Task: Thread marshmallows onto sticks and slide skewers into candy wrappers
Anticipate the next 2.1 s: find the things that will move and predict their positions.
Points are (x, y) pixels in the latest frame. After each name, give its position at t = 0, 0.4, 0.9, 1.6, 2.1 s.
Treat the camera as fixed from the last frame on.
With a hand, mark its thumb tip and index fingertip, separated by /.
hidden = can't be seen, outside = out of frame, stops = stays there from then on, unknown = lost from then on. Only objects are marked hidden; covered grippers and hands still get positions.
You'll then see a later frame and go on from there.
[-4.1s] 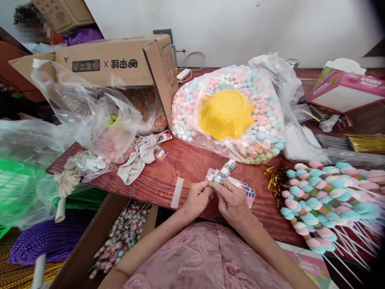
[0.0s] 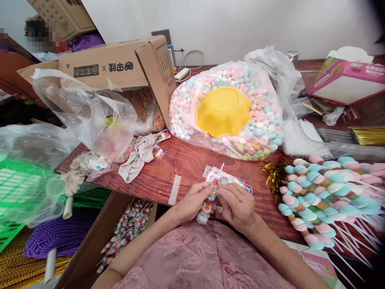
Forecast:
wrapped marshmallow skewer: (209, 204) (203, 204) (194, 201) (196, 219) (193, 266)
gold twist tie: hidden hidden (212, 185) (210, 195) hidden
left hand: (216, 186)/(217, 196) (214, 188)/(211, 197) (204, 185)/(203, 192) (209, 202)/(208, 210) (219, 253)/(212, 254)
right hand: (222, 193)/(214, 192) (222, 179)/(219, 182) (222, 186)/(218, 190) (222, 196)/(210, 194) (236, 258)/(219, 252)

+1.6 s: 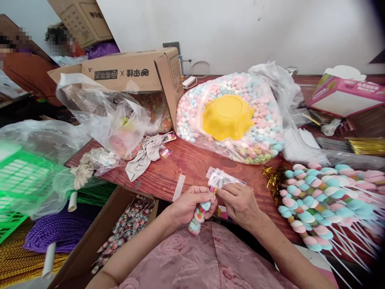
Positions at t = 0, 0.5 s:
wrapped marshmallow skewer: (202, 213) (200, 250)
left hand: (215, 196)/(213, 205) (224, 238)/(217, 242)
right hand: (226, 193)/(214, 191) (240, 243)/(224, 240)

